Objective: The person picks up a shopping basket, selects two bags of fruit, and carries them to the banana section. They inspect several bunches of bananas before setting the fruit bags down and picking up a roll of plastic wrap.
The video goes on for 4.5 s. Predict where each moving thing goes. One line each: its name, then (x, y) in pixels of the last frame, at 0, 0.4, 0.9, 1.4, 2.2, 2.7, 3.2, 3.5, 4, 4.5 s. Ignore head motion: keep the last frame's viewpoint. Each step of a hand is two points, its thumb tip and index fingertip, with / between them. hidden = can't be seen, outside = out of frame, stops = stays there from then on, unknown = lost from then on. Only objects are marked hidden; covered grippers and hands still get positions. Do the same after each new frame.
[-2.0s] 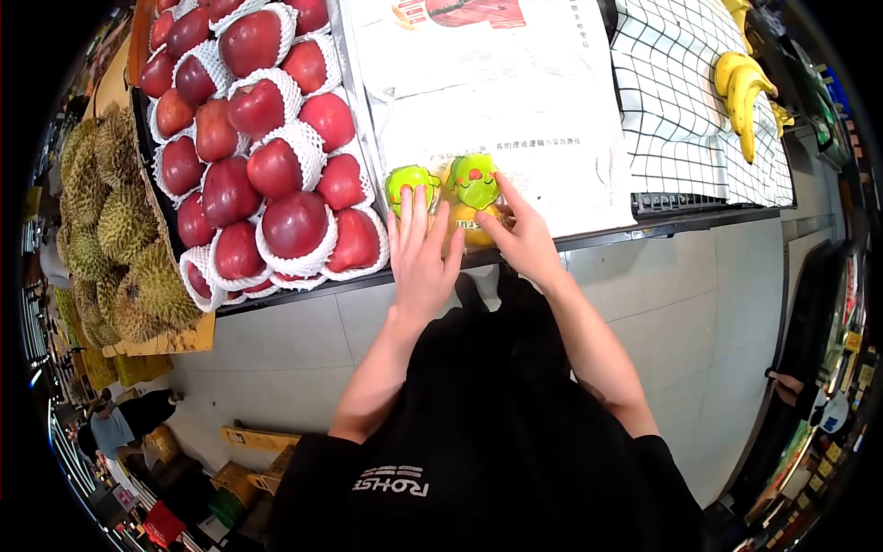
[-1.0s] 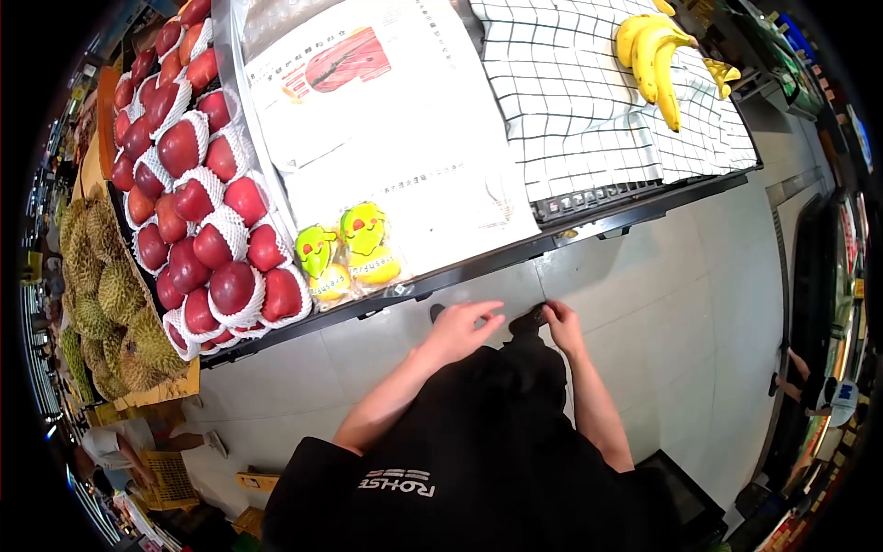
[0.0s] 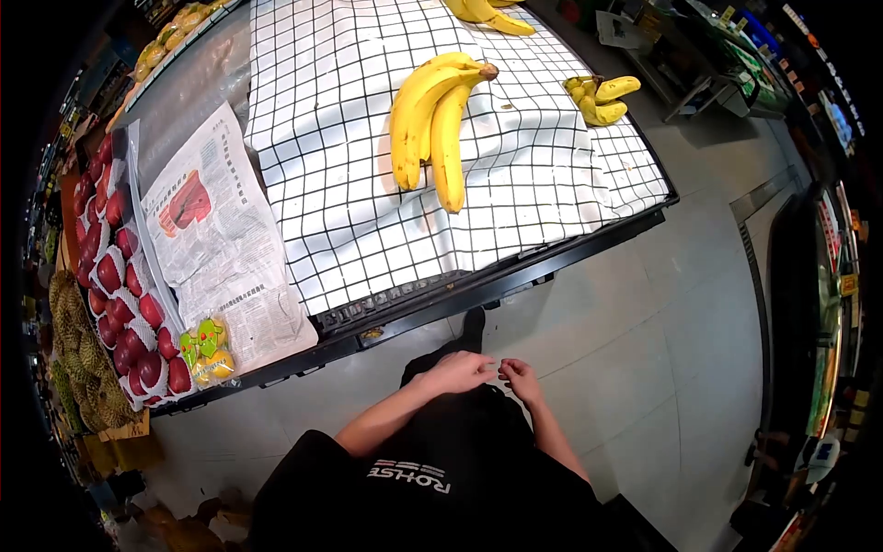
bunch of long yellow bananas: (430, 121) (430, 121) (432, 120) (440, 117) (481, 176) (504, 197) (537, 221) (583, 219) (714, 209) (733, 211)
left hand: (494, 375)/(494, 362) (541, 299)/(555, 291) (416, 98)/(388, 97) (425, 88)/(416, 94) (426, 154)/(467, 141) (456, 166)/(490, 161) (507, 197)/(523, 199) (564, 193)/(566, 192) (713, 193)/(692, 175) (725, 187)/(722, 194)
right hand: (503, 364)/(499, 361) (550, 300)/(543, 298) (461, 119)/(458, 115) (459, 104)/(448, 91) (496, 161)/(495, 128) (518, 167)/(523, 148) (554, 182)/(546, 179) (601, 187)/(589, 178) (729, 200)/(707, 183) (751, 192)/(734, 187)

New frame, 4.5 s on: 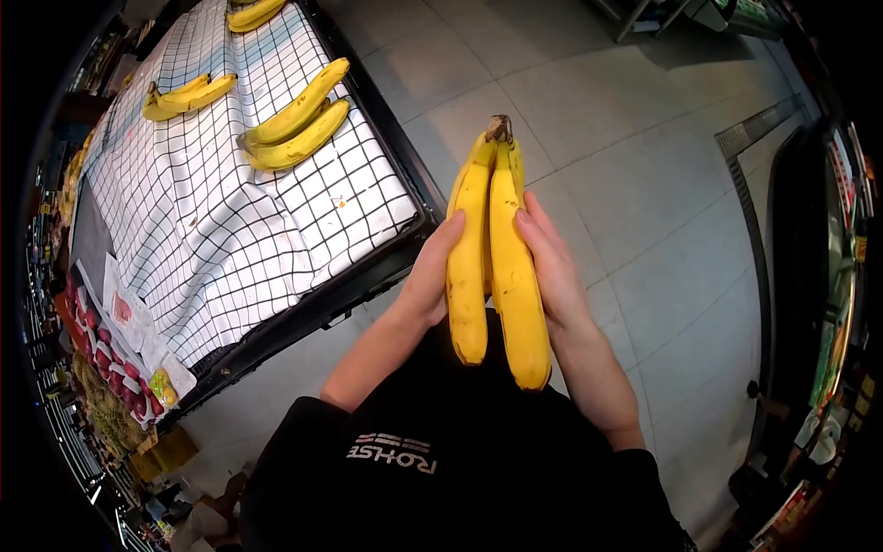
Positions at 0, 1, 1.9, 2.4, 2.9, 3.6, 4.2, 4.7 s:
bunch of long yellow bananas: (493, 251) (503, 65) outside outside outside (272, 32) stops
left hand: (457, 213)/(487, 212) (456, 48)/(475, 52) outside outside (263, 0)/(257, 15) (253, 36)/(269, 40) (253, 45)/(266, 55) (252, 36)/(248, 52)
right hand: (525, 214)/(513, 192) (519, 30)/(500, 32) outside outside outside/(269, 1) (258, 16)/(248, 34) (253, 21)/(242, 38) (260, 21)/(251, 39)

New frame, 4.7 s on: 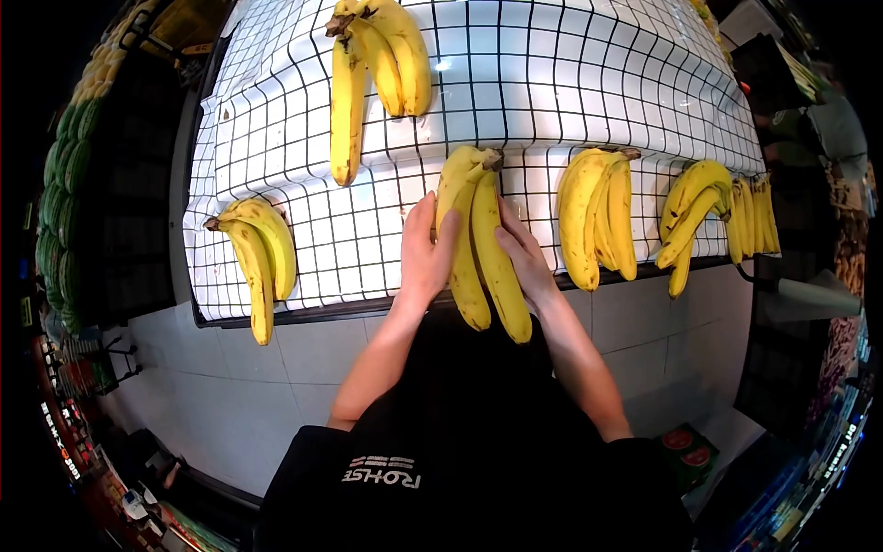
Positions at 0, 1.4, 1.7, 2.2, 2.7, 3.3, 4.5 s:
left hand: (455, 215)/(444, 194) (411, 242)/(417, 228) (437, 255)/(442, 252) (439, 261)/(444, 263) (429, 265)/(445, 276) (626, 373)/(622, 370) (706, 322)/(699, 317)
right hand: (496, 232)/(490, 198) (547, 234)/(515, 216) (555, 261)/(522, 239) (561, 314)/(534, 296) (551, 405)/(549, 406) (602, 378)/(597, 375) (698, 317)/(691, 311)

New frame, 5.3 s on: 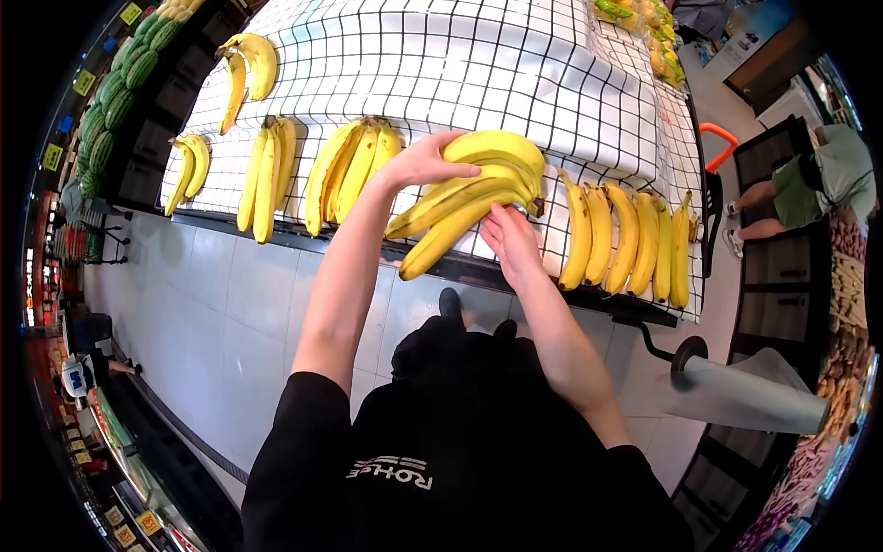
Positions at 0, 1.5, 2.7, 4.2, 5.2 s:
greenish-yellow banana bunch: (472, 190) (451, 211) (426, 208) (467, 76) (463, 72)
left hand: (478, 170)/(472, 137) (421, 183)/(453, 189) (394, 185)/(412, 188) (447, 54)/(454, 53) (444, 53)/(445, 60)
right hand: (496, 203)/(491, 199) (465, 195)/(467, 181) (434, 192)/(443, 175) (476, 69)/(502, 46) (478, 71)/(504, 43)

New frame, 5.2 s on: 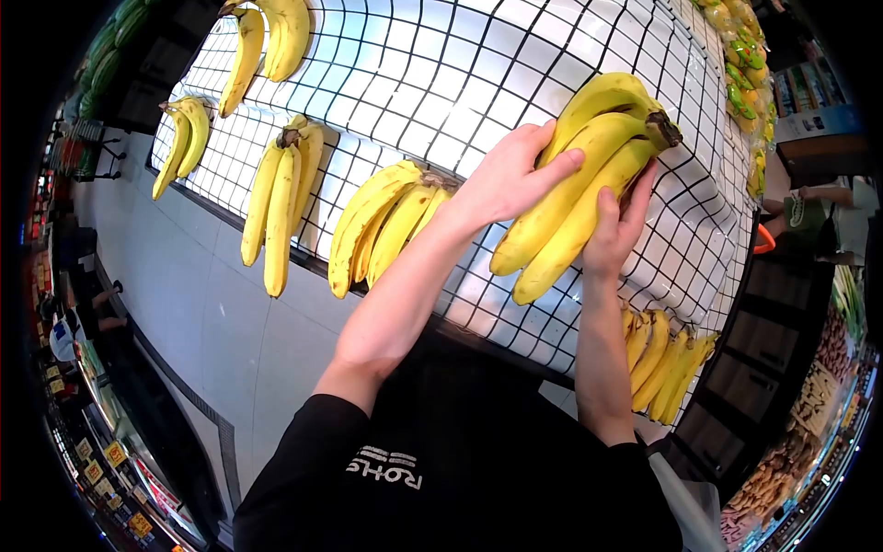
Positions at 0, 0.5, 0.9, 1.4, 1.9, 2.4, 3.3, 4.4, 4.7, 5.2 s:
greenish-yellow banana bunch: (586, 177) (591, 182) (600, 194) stops
wide bunch of yellow bananas: (384, 221) (384, 221) (384, 221) (384, 221) (384, 221) (384, 221) (394, 231) (392, 237) (390, 239) (398, 252)
left hand: (581, 156)/(566, 139) (569, 170)/(544, 134) (578, 190)/(569, 155) (588, 187)/(580, 153) (495, 307)/(507, 285) (409, 344)/(416, 339) (349, 248)/(334, 208) (355, 247)/(355, 226) (352, 250)/(358, 225) (358, 266)/(364, 238)
right hand: (606, 188)/(648, 153) (612, 188)/(647, 161) (625, 191)/(653, 164) (633, 194)/(659, 170) (649, 204)/(662, 176) (651, 226)/(655, 195) (424, 255)/(443, 240) (402, 265)/(420, 240) (413, 271)/(433, 236) (418, 288)/(441, 249)

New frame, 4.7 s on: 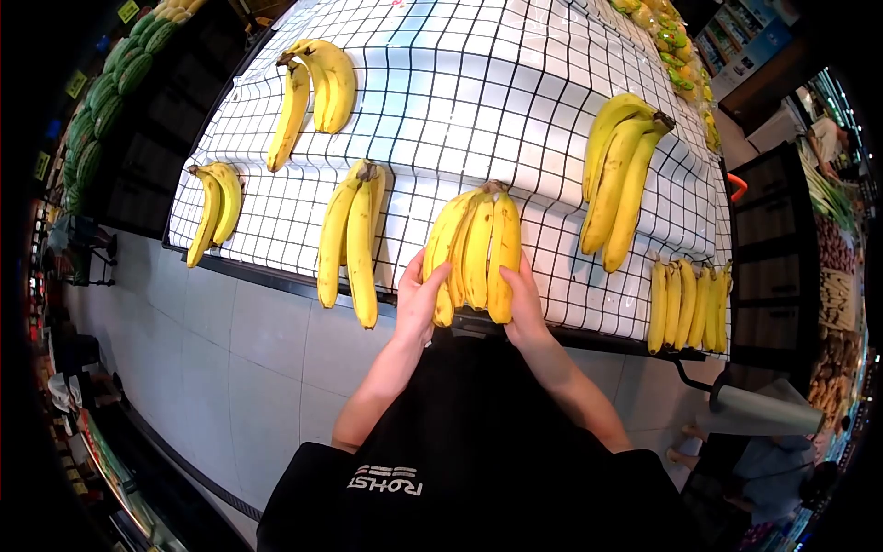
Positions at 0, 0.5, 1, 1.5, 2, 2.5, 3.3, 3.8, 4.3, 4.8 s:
bunch of long yellow bananas: (352, 237) (352, 237) (352, 237) (352, 237) (352, 237) (352, 237) (352, 236) (358, 232) (467, 140) (481, 133)
wide bunch of yellow bananas: (473, 250) (485, 257) (505, 264) (514, 270) (514, 272) (483, 265) stops
left hand: (445, 265)/(438, 247) (453, 277)/(447, 257) (480, 278)/(469, 251) (493, 279)/(471, 252) (468, 309)/(453, 284) (307, 310)/(322, 313) (327, 223)/(335, 207) (335, 218)/(351, 192) (440, 105)/(455, 98) (452, 99)/(464, 90)
right hand: (501, 270)/(505, 242) (509, 283)/(515, 250) (523, 286)/(534, 259) (536, 286)/(543, 271) (547, 289)/(555, 272) (426, 282)/(426, 264) (359, 223)/(361, 203) (367, 219)/(371, 185) (487, 121)/(483, 95) (500, 116)/(500, 97)

